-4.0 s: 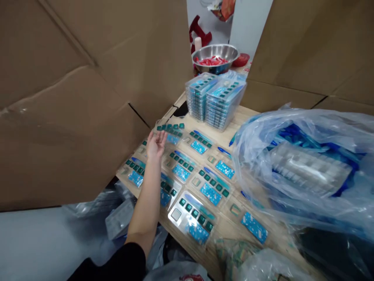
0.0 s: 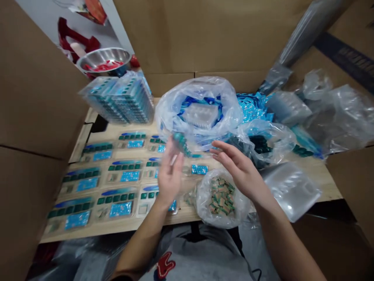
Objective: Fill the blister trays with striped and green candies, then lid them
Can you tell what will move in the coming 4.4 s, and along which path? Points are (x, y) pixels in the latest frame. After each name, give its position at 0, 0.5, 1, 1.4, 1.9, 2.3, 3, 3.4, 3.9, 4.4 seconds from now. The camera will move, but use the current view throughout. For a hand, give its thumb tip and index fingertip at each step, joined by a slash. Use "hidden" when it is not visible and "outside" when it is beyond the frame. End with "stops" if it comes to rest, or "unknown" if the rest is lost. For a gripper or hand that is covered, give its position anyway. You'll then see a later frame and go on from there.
blister tray with green candies: (186, 146) (190, 164) (196, 160) stops
plastic bag of striped candies: (222, 198) (222, 198) (222, 198) (222, 198) (222, 198) (222, 198) (223, 213) (232, 223) (220, 228) (215, 241)
left hand: (180, 156)/(174, 134) (174, 167)/(174, 160) (188, 164)/(186, 157) (189, 174)/(193, 163) (189, 176)/(194, 166) (180, 180)/(171, 168) (204, 214)/(206, 201) (203, 223)/(201, 219) (187, 215)/(185, 218) (220, 222)/(223, 207)
right hand: (211, 156)/(209, 145) (199, 157)/(200, 159) (202, 155)/(205, 152) (206, 161)/(210, 156) (207, 159)/(209, 153) (223, 179)/(218, 166) (241, 222)/(247, 206) (260, 233)/(271, 222) (260, 235)/(267, 221) (237, 228)/(237, 214)

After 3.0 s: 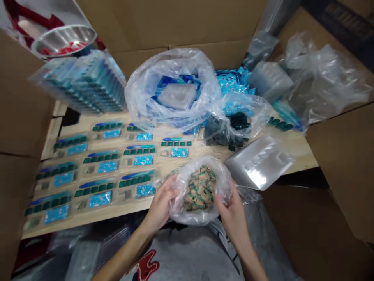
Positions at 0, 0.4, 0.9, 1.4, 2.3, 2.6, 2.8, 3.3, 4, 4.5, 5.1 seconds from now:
plastic bag of striped candies: (200, 190) (198, 195) (180, 199) (180, 213) (182, 221) (184, 199) (183, 202) (210, 196) (191, 191) (197, 183) (162, 193)
stack of clear plastic lids: (178, 96) (178, 96) (178, 96) (178, 96) (178, 96) (178, 96) (178, 96) (178, 96) (182, 97) (178, 90) (166, 148)
left hand: (177, 191)/(182, 180) (164, 197)/(165, 194) (144, 191)/(146, 194) (186, 195)/(193, 182) (192, 214)/(188, 193) (184, 202)/(181, 195) (175, 198)/(182, 198) (153, 133)/(155, 130) (169, 94)/(167, 96) (164, 85)/(165, 89) (120, 144)/(125, 136)
right hand: (216, 195)/(225, 181) (224, 201)/(232, 189) (213, 200)/(219, 185) (195, 197)/(195, 183) (189, 201)/(189, 189) (192, 183)/(192, 173) (195, 183)/(195, 174) (285, 162)/(266, 143) (212, 170)/(206, 165) (210, 164)/(202, 157) (177, 156)/(179, 134)

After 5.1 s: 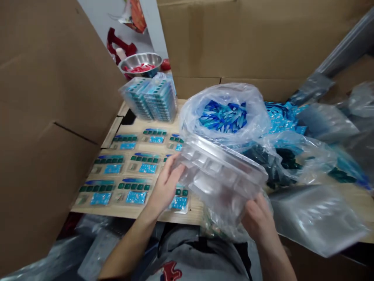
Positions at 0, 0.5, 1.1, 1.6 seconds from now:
stack of clear plastic lids: (221, 176) (230, 201) (260, 226) (256, 203)
left hand: (183, 163)/(184, 155) (202, 174)/(208, 153) (246, 225)/(242, 227) (231, 205)/(220, 157)
right hand: (250, 197)/(236, 166) (253, 227)/(256, 212) (272, 253)/(265, 244) (367, 263)/(344, 256)

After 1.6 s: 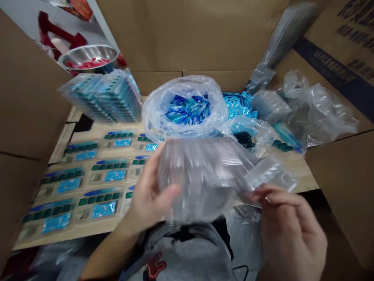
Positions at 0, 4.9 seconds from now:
stack of clear plastic lids: (202, 178) (168, 144)
left hand: (180, 186)/(169, 144) (144, 166)/(149, 164)
right hand: (273, 200)/(262, 201) (168, 164)/(169, 142)

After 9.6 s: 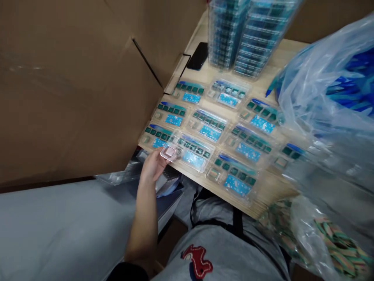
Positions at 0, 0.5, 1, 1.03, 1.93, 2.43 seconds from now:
stack of clear plastic lids: hidden (336, 198) (334, 192) (332, 190) hidden hidden
clear plastic lid: (188, 153) (198, 156) stops
clear plastic lid: hidden hidden hidden hidden (201, 97) (192, 86)
left hand: (163, 144)/(163, 149) (216, 170)/(222, 170) (309, 245)/(313, 235) (313, 247)/(316, 239) (160, 96)/(162, 100) (179, 67)/(179, 71)

